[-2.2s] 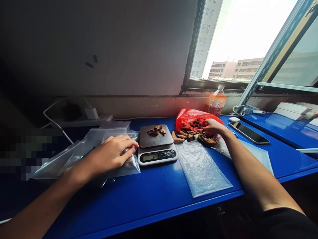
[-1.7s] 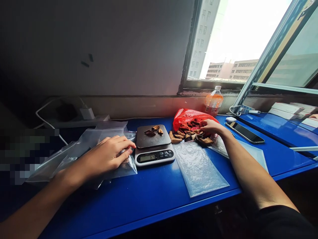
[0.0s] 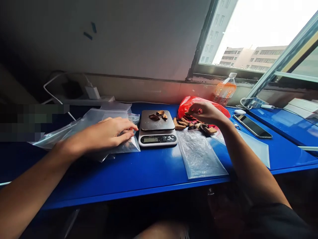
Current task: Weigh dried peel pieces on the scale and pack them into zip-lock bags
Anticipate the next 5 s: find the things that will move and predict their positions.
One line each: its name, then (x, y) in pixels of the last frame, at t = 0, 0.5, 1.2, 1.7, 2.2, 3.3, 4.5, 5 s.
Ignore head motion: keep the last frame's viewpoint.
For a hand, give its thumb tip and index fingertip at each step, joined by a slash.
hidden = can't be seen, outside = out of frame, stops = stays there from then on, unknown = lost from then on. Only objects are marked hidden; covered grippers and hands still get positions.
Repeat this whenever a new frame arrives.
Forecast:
dried peel piece: (195, 112) (161, 120) stops
left hand: (135, 134)/(138, 133) (133, 135)/(138, 135) (133, 139)/(134, 141) (135, 137)/(138, 138) (139, 136)/(141, 137) (140, 142)/(144, 142) (135, 146)/(138, 145) (133, 142)/(138, 140)
right hand: (193, 116)/(189, 116) (165, 120)/(162, 120) (184, 105)/(193, 110) (185, 121)/(189, 122) (190, 123)/(191, 128) (182, 120)/(177, 122) (191, 113)/(194, 117) (200, 107)/(199, 110)

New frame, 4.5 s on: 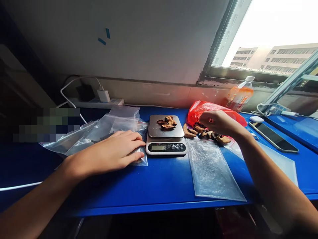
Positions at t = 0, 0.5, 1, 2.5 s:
left hand: (143, 154)/(145, 152) (142, 150)/(146, 147) (141, 138)/(144, 136) (149, 147)/(153, 147)
right hand: (203, 120)/(205, 125) (213, 115)/(212, 118) unknown

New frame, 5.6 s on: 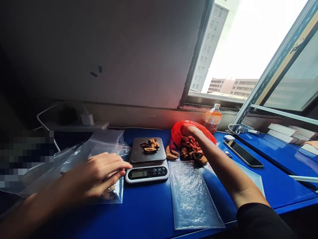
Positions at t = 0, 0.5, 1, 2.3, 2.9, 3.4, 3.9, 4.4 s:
left hand: (121, 171)/(131, 171) (120, 170)/(130, 170) (121, 172)/(131, 171) (116, 169)/(127, 167) (115, 169)/(128, 166) (117, 170)/(128, 168) (118, 172)/(127, 169) (122, 173)/(129, 169)

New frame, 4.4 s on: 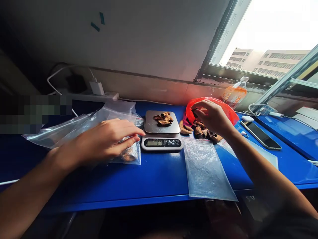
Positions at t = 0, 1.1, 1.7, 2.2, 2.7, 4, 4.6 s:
clear zip-lock bag: (207, 169) (207, 169) (211, 176) (215, 176) stops
dark dried peel piece: hidden hidden hidden hidden (203, 114) (174, 119) (170, 121)
left hand: (138, 139)/(143, 137) (141, 142)/(146, 141) (140, 143)/(146, 142) (139, 143)/(146, 143) (135, 141)/(146, 142) (138, 142)/(145, 141) (138, 144)/(146, 144)
right hand: (196, 111)/(191, 110) (196, 138)/(195, 140) (192, 143)/(188, 141) (216, 119)/(212, 119) (206, 118)/(204, 121) (182, 117)/(173, 114) (195, 133)/(193, 137)

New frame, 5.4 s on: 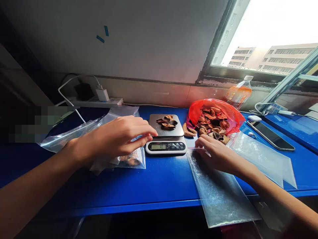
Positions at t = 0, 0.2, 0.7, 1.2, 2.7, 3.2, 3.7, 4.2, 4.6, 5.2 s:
clear zip-lock bag: (220, 187) (219, 188) (221, 188) (219, 196) (150, 197) (136, 192) (125, 199) (125, 188) (134, 183) (139, 186)
bunch of dried peel pieces: (167, 123) (167, 123) (167, 123) (167, 123) (167, 123) (167, 123) (167, 123) (162, 121) (164, 120) (164, 116)
left hand: (151, 138)/(156, 138) (154, 139)/(158, 141) (158, 143)/(163, 143) (158, 144)/(164, 144) (145, 155)/(142, 163) (134, 142)/(135, 149) (131, 142)/(126, 150) (138, 136)/(139, 145) (140, 134)/(143, 139) (145, 134)/(150, 143)
right hand: (199, 149)/(198, 152) (198, 149)/(196, 152) (194, 150)/(193, 151) (193, 149)/(196, 154) (152, 157)/(157, 160) (164, 145)/(153, 143) (170, 133)/(166, 149) (156, 125)/(158, 122) (159, 121)/(162, 123) (158, 94)/(157, 111)

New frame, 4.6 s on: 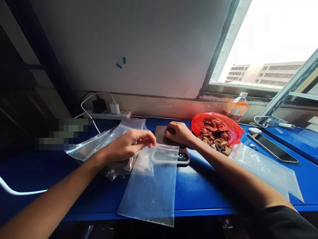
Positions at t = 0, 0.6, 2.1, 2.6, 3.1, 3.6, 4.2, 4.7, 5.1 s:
clear zip-lock bag: (152, 183) (158, 185) (164, 169) (161, 168) (158, 164) (146, 170) (149, 171) stops
bunch of dried peel pieces: (170, 131) (174, 129) (162, 182) (161, 183) (158, 185) (140, 194) (144, 192) stops
dried peel piece: hidden hidden (193, 189) (193, 189) (193, 189) (193, 189) (189, 185) (182, 174) hidden
dried peel piece: hidden hidden (182, 188) (182, 188) (182, 188) (182, 188) (182, 188) (182, 188) (174, 186)
left hand: (152, 143)/(155, 148) (158, 143)/(161, 151) (158, 136)/(159, 137) (156, 135)/(158, 137) (148, 130)/(150, 133) (141, 129)/(140, 130) (143, 129)/(142, 132) (142, 129)/(142, 132) (145, 131)/(143, 134)
right hand: (166, 132)/(168, 134) (169, 111)/(167, 124) outside unknown

